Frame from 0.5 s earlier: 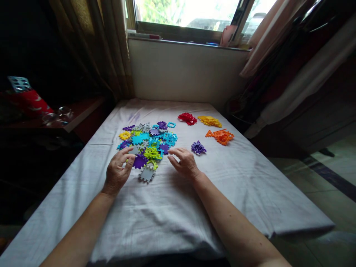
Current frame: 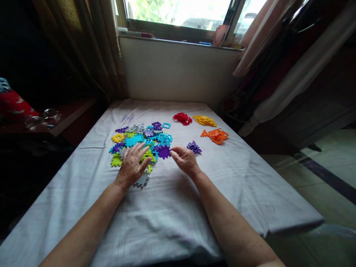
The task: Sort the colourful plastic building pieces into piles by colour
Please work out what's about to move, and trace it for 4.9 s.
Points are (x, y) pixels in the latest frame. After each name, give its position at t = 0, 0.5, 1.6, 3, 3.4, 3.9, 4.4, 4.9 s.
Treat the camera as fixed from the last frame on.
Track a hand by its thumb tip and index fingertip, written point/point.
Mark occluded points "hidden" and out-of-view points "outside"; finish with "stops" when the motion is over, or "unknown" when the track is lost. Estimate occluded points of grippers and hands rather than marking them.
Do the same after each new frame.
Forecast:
solid purple square piece: (164, 152) (204, 148) (202, 149) hidden hidden hidden hidden hidden
solid purple square piece: (159, 150) (159, 150) (159, 150) (159, 150) (159, 149) (192, 144) (184, 138) (182, 137)
left hand: (150, 158)/(150, 150) (147, 167)/(149, 165) (136, 177)/(136, 160) (140, 164)/(143, 156) (141, 165)/(141, 157) (139, 164)/(141, 157) (132, 159)/(135, 153) (103, 150)/(105, 148)
right hand: (171, 151)/(169, 153) (208, 147)/(207, 150) (176, 150)/(173, 149) (187, 149)/(185, 147) (160, 155)/(159, 150) (192, 149)/(195, 143) (180, 142)/(185, 133) (155, 134)/(153, 132)

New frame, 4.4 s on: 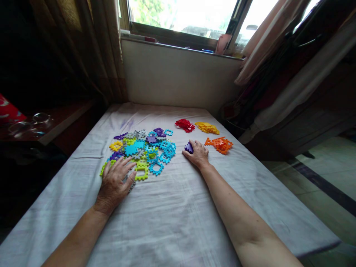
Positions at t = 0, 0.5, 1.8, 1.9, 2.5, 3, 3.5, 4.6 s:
solid purple square piece: (151, 139) (152, 139) (186, 146) stops
purple lattice piece: (116, 156) (116, 156) (117, 156) (116, 156) (127, 150) (177, 146) (192, 153) hidden
purple toothed piece: (159, 133) (159, 133) (159, 133) (159, 133) (159, 133) (159, 133) (159, 133) (191, 147)
left hand: (133, 173)/(136, 165) (100, 162)/(102, 158) (113, 160)/(111, 158) (117, 159)/(112, 158) (125, 151)/(122, 149) (135, 155)/(133, 150) (98, 155)/(99, 153) (98, 155)/(99, 153)
right hand: (184, 151)/(189, 141) (158, 143)/(155, 141) (198, 146)/(198, 142) (200, 143)/(200, 139) (178, 143)/(176, 139) (180, 147)/(176, 146) (192, 142)/(191, 142) (189, 142)/(191, 143)

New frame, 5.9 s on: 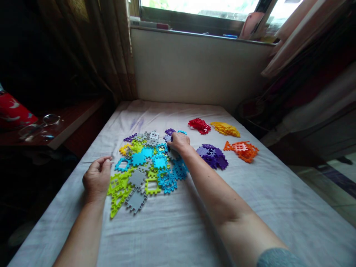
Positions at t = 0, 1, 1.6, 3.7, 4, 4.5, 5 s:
small purple piece: (170, 132) (170, 132) (186, 131) hidden hidden hidden hidden
right hand: (167, 143)/(172, 139) (184, 138)/(185, 133) (186, 134)/(187, 130) (213, 148)/(212, 147) (216, 150)/(215, 147) (136, 141)/(135, 133) (125, 134)/(127, 131)

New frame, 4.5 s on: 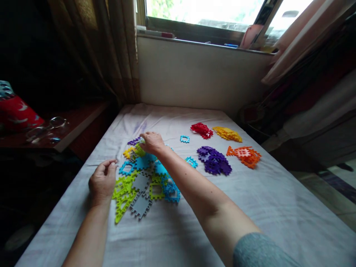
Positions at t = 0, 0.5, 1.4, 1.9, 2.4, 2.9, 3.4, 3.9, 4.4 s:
light blue square frame piece: (185, 139) (185, 139) (185, 139) (185, 139) (184, 139) (164, 146) hidden hidden hidden
left hand: (112, 163)/(114, 161) (113, 163)/(115, 161) (113, 162)/(113, 158) (112, 162)/(113, 158) (114, 162)/(115, 160) (118, 163)/(118, 160) (122, 165)/(124, 160) (141, 177)/(137, 166) (167, 195)/(161, 178)
right hand: (141, 144)/(140, 136) (130, 137)/(132, 134) (205, 158)/(211, 146) (202, 148)/(206, 140) (185, 142)/(185, 135) (160, 140)/(159, 139) (148, 152)/(147, 145) (180, 190)/(181, 171) (188, 184)/(187, 176)

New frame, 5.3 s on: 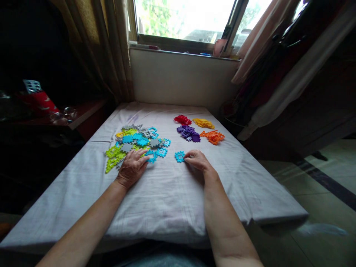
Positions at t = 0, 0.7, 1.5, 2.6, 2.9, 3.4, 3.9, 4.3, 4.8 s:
light blue arch frame piece: (151, 156) (166, 158) (182, 157) hidden hidden hidden hidden hidden hidden
light blue open square piece: hidden hidden (151, 157) (161, 159) (183, 151) (181, 157) hidden hidden hidden
light blue window piece: (162, 153) (162, 153) (162, 153) (162, 153) (162, 153) (162, 154) (183, 156) hidden hidden
stack of light blue pieces: hidden hidden hidden hidden hidden hidden hidden (178, 157) (188, 154)
left hand: (146, 161)/(150, 159) (158, 163)/(161, 157) (150, 162)/(151, 160) (157, 165)/(160, 160) (157, 163)/(160, 155) (161, 158)/(161, 158) (180, 158)/(180, 158) (163, 154)/(165, 150) (154, 159)/(156, 156)
right hand: (186, 159)/(183, 159) (170, 156)/(169, 154) (187, 153)/(185, 153) (168, 155)/(168, 156) (188, 148)/(187, 150) (188, 151)/(186, 152) (189, 149)/(187, 150) (172, 161)/(171, 150) (183, 153)/(184, 147)

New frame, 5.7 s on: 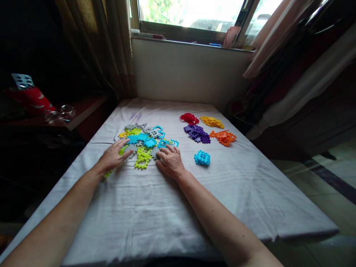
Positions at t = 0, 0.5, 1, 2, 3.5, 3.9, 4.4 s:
stack of light blue pieces: (202, 158) (202, 158) (202, 158) (189, 146) (170, 125) stops
light blue grid piece: (163, 145) (164, 145) (176, 142) hidden hidden hidden hidden
small light blue frame piece: hidden hidden hidden (172, 143) (172, 143) (173, 142) (173, 130)
left hand: (132, 150)/(129, 141) (102, 135)/(103, 135) (106, 136)/(105, 136) (108, 136)/(108, 137) (109, 137)/(110, 138) stops
right hand: (157, 160)/(155, 154) (162, 149)/(163, 140) (177, 147)/(178, 139) (186, 148)/(185, 139) (166, 139)/(165, 141) (178, 147)/(175, 143) (178, 130)/(178, 129)

